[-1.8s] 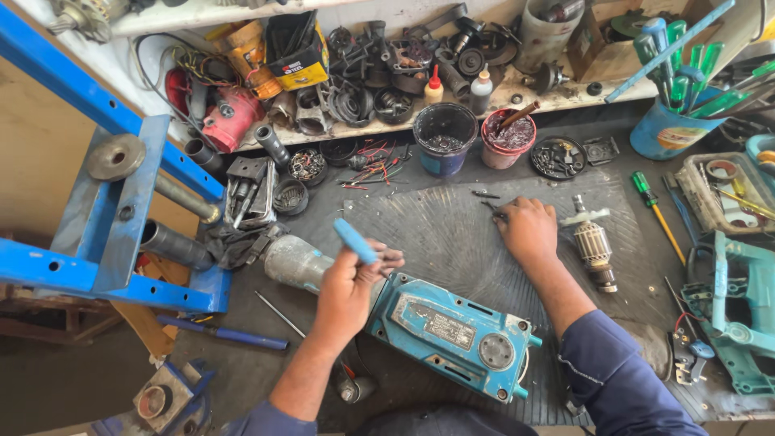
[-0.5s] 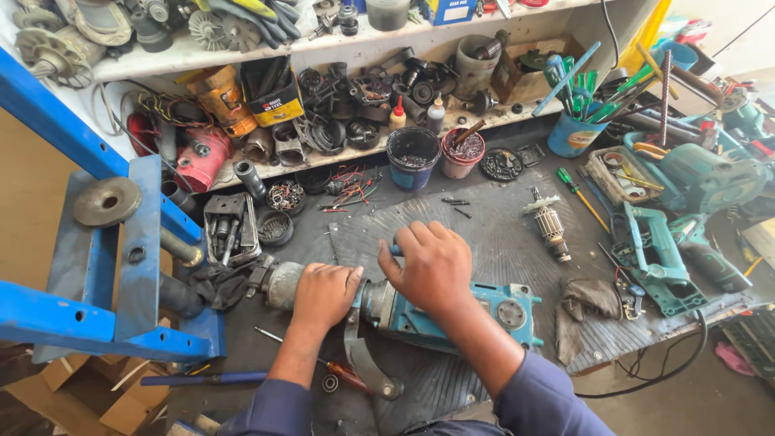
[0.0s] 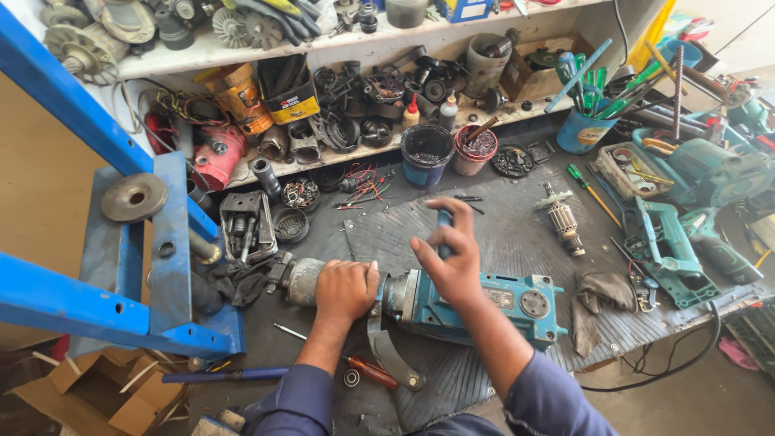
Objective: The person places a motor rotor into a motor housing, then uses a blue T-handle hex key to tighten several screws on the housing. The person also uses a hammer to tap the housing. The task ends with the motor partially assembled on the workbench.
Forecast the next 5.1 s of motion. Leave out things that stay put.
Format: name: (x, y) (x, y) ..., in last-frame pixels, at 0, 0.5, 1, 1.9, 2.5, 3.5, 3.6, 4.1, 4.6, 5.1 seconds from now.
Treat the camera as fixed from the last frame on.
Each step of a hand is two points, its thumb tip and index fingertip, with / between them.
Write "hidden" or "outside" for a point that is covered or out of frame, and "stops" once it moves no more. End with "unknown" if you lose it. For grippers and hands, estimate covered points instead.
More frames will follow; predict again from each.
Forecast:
teal and grey power tool motor housing: (418, 299) (423, 303) (425, 304) (425, 303) (432, 300) (446, 304) stops
blue T-handle hex key: (444, 236) (435, 246) (435, 245) (440, 245) (436, 244) (443, 238) (443, 244) (432, 249) (436, 239) (437, 245)
left hand: (380, 259)/(372, 271) (383, 262)/(371, 275) (445, 261)/(454, 238) (445, 257)/(461, 254) (448, 256)/(454, 249) (457, 253)/(454, 225) (453, 254)/(458, 241) (444, 260)/(449, 247) (455, 253)/(453, 242) (451, 261)/(439, 243)
right hand: (411, 243)/(432, 247) (428, 230)/(418, 228) (492, 281)/(502, 262) (494, 275)/(498, 266) (503, 275)/(504, 266) (478, 270)/(463, 254) (463, 269)/(447, 257) (446, 269)/(432, 267) stops

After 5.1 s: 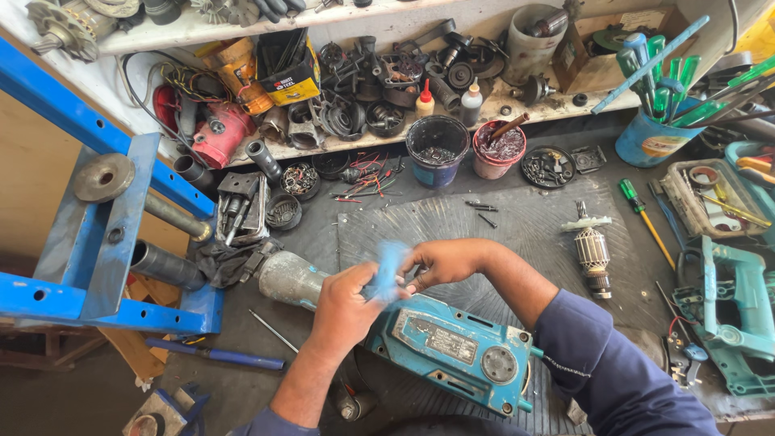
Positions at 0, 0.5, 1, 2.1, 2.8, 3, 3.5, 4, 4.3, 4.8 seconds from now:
blue T-handle hex key: (386, 274) (360, 250) (293, 249) (260, 318) stops
black screw: hidden (399, 285) (413, 240) (472, 217) stops
left hand: (404, 292)/(398, 268) (387, 275)/(376, 270) (292, 268)/(289, 268) (411, 382)/(407, 288) (412, 384)/(415, 291) (410, 384)/(416, 293) (412, 384)/(418, 290) outside/(552, 336) outside/(548, 347) (515, 435)/(549, 352)
right hand: (410, 298)/(396, 290) (406, 297)/(396, 296) (413, 248)/(409, 243) (531, 357)/(526, 327) (522, 353)/(524, 328) (521, 351)/(524, 329) (533, 358)/(530, 313) (484, 426)/(527, 324) (493, 432)/(527, 325) (496, 433)/(524, 318)

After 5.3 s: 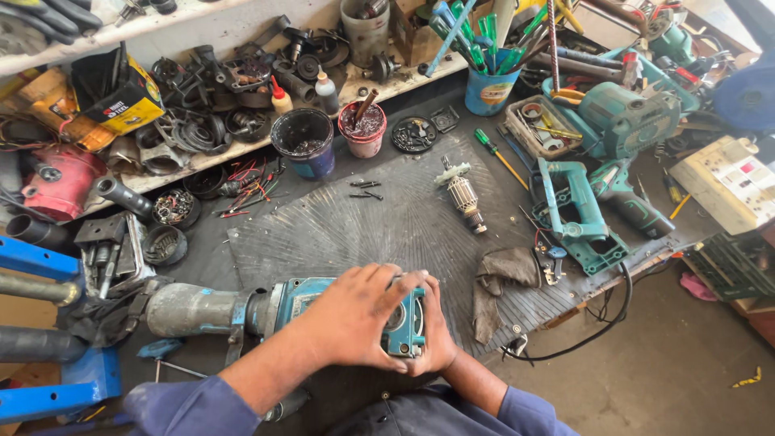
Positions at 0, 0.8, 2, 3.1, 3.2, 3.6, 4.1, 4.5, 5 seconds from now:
teal and grey power tool motor housing: (294, 309) (298, 319) (334, 304) (320, 319) (314, 321) (289, 321) (293, 322) stops
steel hammer with dark blue handle: hidden hidden (602, 56) hidden hidden (570, 357) (495, 372) (479, 372) (500, 363)
left hand: (401, 369)/(419, 272) (387, 370)/(427, 271) (393, 363)/(420, 269) (397, 371)/(419, 263) (388, 368)/(411, 260) (379, 368)/(411, 266) (382, 365)/(390, 274) (382, 369)/(410, 264) (382, 371)/(421, 268)
right hand: (381, 364)/(403, 263) (402, 378)/(414, 280) (582, 43)/(571, 30) unknown

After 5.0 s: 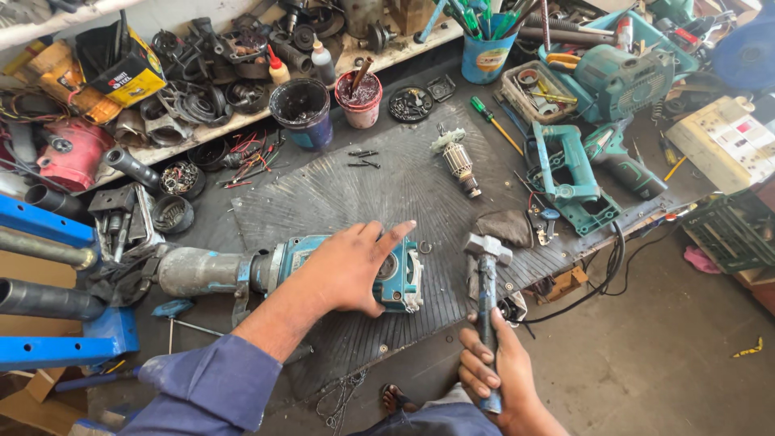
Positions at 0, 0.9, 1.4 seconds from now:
steel hammer with dark blue handle: (488, 309) (525, 281) (525, 269)
right hand: (498, 310)/(473, 320) (535, 290)/(507, 298) (542, 286)/(508, 302)

